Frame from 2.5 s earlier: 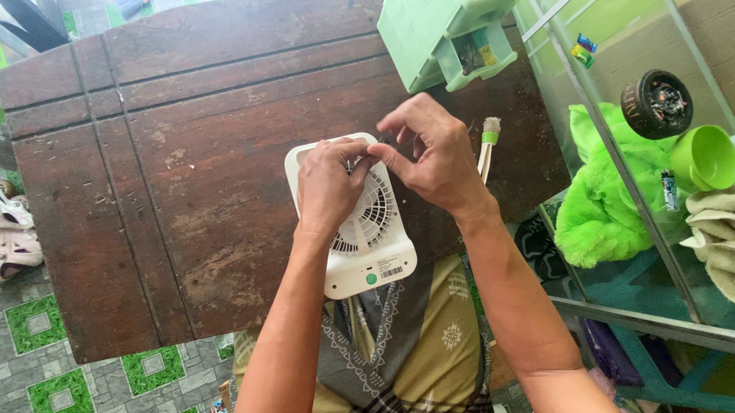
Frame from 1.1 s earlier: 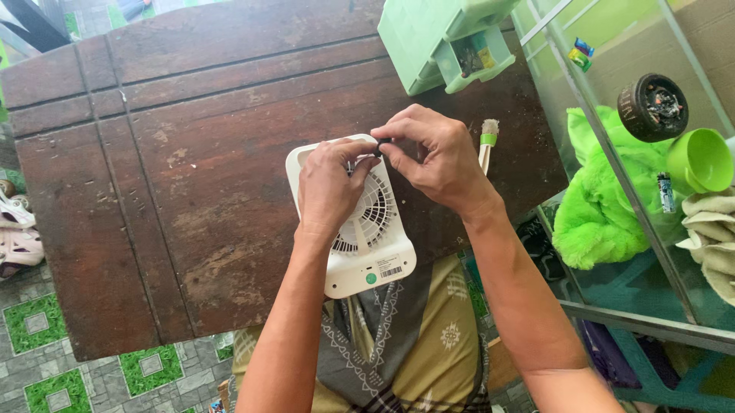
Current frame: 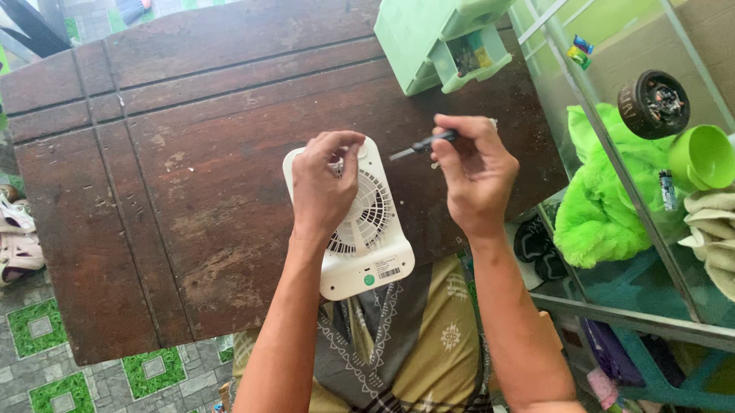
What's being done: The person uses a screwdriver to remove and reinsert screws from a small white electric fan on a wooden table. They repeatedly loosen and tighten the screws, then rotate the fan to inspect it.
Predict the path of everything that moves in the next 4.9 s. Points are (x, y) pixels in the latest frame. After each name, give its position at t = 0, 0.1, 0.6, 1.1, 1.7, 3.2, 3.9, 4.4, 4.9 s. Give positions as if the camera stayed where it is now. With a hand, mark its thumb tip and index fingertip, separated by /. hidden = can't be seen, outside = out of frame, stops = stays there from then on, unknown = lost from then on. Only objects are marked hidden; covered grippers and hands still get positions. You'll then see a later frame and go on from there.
small white electric fan: (351, 220) (352, 214) (352, 214) (374, 219) (357, 194) (325, 172) (381, 158) (415, 140) (382, 155)
black-handled screwdriver: (425, 143) (440, 160) (446, 235) hidden hidden hidden hidden hidden hidden
left hand: (359, 144)/(365, 138) (346, 142)/(354, 135) (395, 237)/(321, 163) (357, 199)/(305, 145) (342, 222)/(288, 186) (288, 194)/(296, 171) (424, 289)/(343, 177) (444, 257)/(422, 202) (422, 258)/(436, 217)
right hand: (436, 142)/(440, 123) (459, 151)/(463, 139) (467, 204)/(462, 207) (427, 231)/(416, 221) (377, 261)/(412, 190) (360, 228)/(398, 174) (401, 242)/(397, 200) (447, 217)/(423, 198) (487, 243)/(433, 195)

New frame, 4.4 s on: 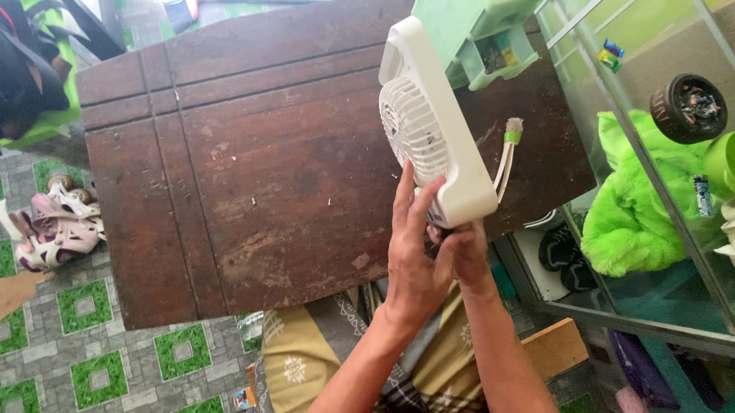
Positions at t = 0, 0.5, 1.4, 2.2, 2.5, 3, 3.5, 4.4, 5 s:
small white electric fan: (434, 126) (404, 139) (409, 147) (418, 150) (425, 152) (382, 190) (349, 229) (412, 298) (413, 306)
black-handled screwdriver: hidden hidden hidden hidden hidden hidden hidden (514, 269) (414, 255)
left hand: (458, 235)/(438, 180) (438, 238)/(451, 196) (437, 275)/(427, 223) (458, 299)/(470, 281) (459, 304)/(473, 287) (272, 164)/(310, 131) (287, 156)/(331, 122) (353, 238)/(365, 218) (357, 239)/(376, 225)
right hand: (463, 208)/(441, 193) (501, 231)/(451, 187) (494, 243)/(435, 210) (507, 242)/(442, 195) (518, 248)/(451, 196) (440, 320)/(437, 194) (403, 334)/(405, 220) (606, 254)/(510, 262) (393, 261)/(397, 245)

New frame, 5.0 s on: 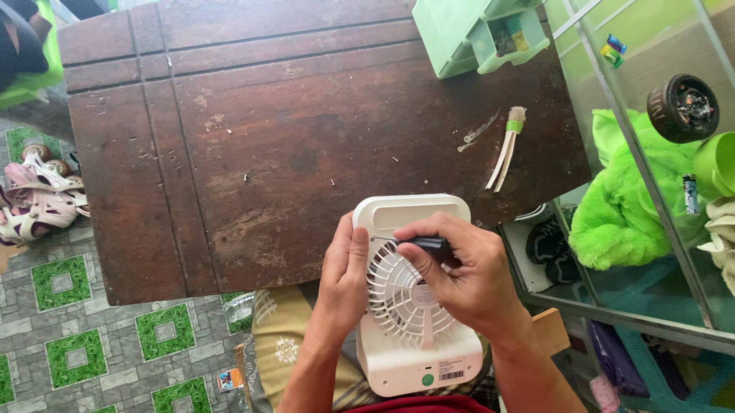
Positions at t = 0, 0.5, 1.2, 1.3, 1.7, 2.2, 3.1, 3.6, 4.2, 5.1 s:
small white electric fan: (416, 296) (413, 295) (414, 295) (414, 295) (409, 293) (409, 293) (413, 260) (390, 180) (360, 185) (408, 150)
black-handled screwdriver: (420, 244) (418, 247) (419, 248) (418, 250) (411, 258) (413, 259) (548, 245) (496, 238) (441, 230) hidden
left hand: (360, 227)/(379, 213) (362, 224)/(383, 220) (364, 226)/(382, 218) (364, 227)/(382, 219) (369, 227)/(383, 215) (369, 225)/(383, 214) (329, 213)/(359, 195) (301, 148)/(350, 133) (302, 116)/(333, 88) (305, 110)/(358, 94)
right hand: (399, 249)/(403, 234) (398, 254)/(402, 241) (403, 254)/(406, 239) (405, 257)/(406, 238) (397, 268)/(406, 244) (402, 266)/(405, 245) (572, 226)/(549, 230) (417, 270)/(434, 221) (388, 248)/(398, 209) (426, 223)/(443, 189)

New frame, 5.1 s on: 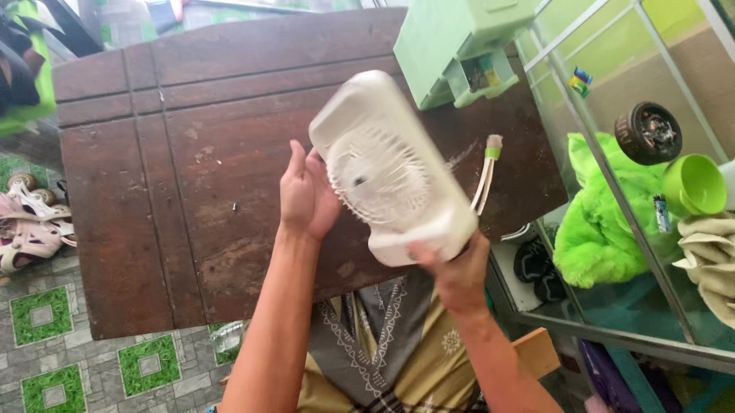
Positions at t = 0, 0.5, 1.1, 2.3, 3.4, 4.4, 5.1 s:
small white electric fan: (390, 172) (399, 165) (335, 193) (393, 190) (373, 166) (377, 169) (379, 170)
left hand: (290, 136)/(341, 120) (332, 161)/(327, 124) (289, 138)/(321, 106) (316, 204)/(342, 195) (307, 216)/(333, 193) (314, 216)/(339, 202) (322, 216)/(341, 206)
right hand: (410, 243)/(425, 209) (448, 223)/(444, 205) (376, 258)/(381, 234) (491, 197)/(476, 176) (360, 231)/(369, 211) (368, 243)/(371, 225) (380, 243)/(364, 217)

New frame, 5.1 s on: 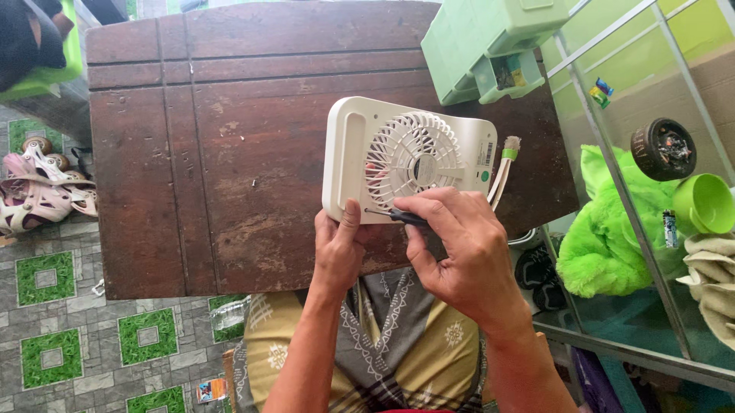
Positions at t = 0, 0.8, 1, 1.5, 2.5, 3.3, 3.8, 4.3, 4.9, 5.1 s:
small white electric fan: (409, 163) (415, 165) (415, 165) (415, 167) (433, 162) (355, 201) (506, 149) (492, 175) (504, 177) (478, 182)
left hand: (349, 201)/(367, 195) (350, 199)/(371, 193) (348, 201)/(375, 193) (350, 201)/(370, 192) (331, 158)/(370, 139) (327, 121)/(366, 99) (302, 114)/(307, 88) (271, 63)/(308, 89) (313, 112)/(308, 96) (334, 125)/(328, 108)
right hand: (412, 229)/(401, 201) (401, 224)/(390, 199) (401, 226)/(393, 195) (407, 223)/(406, 198) (482, 221)/(480, 199) (408, 244)/(418, 218) (499, 230)/(523, 212) (500, 250)/(512, 231) (510, 255)/(535, 226) (494, 250)/(503, 232)

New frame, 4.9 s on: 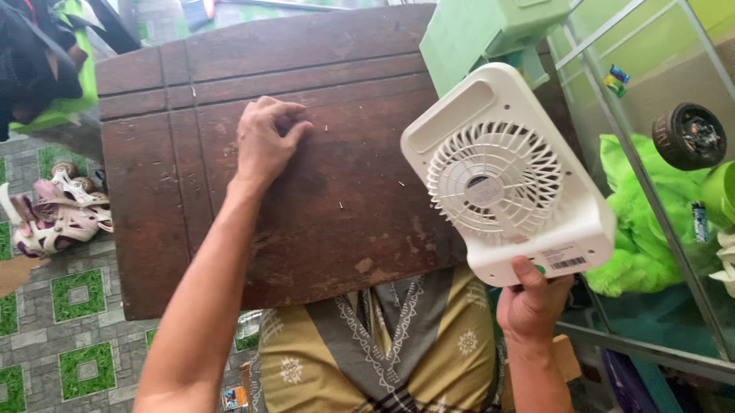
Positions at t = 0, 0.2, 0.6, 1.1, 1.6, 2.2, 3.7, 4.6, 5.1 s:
small white electric fan: (505, 178) (479, 184) (482, 190) (472, 188) (448, 183) (442, 184) (448, 183) (464, 181) (474, 182)
small silver screw: (253, 199) (253, 199) (253, 199) (253, 199) (253, 199) (280, 127) (302, 86) stops
small silver screw: (341, 205) (341, 205) (341, 205) (341, 205) (341, 205) (341, 205) (301, 129) (295, 88) (295, 88)
small silver screw: (326, 127) (326, 127) (334, 115) (304, 81) stops
left hand: (306, 124)/(299, 108) (328, 135)/(320, 118) (332, 108)/(332, 107) (300, 80)/(301, 67) (254, 210)/(237, 189) (280, 128)/(278, 129) (285, 117)/(297, 126) (296, 103)/(303, 106) (403, 185)/(403, 179)
right hand: (515, 260)/(542, 227) (499, 255)/(509, 235) (503, 255)/(508, 235) (496, 258)/(501, 236) (481, 239)/(472, 235) (476, 242)/(469, 234) (485, 238)/(470, 234) (503, 240)/(484, 230) (511, 242)/(487, 223)

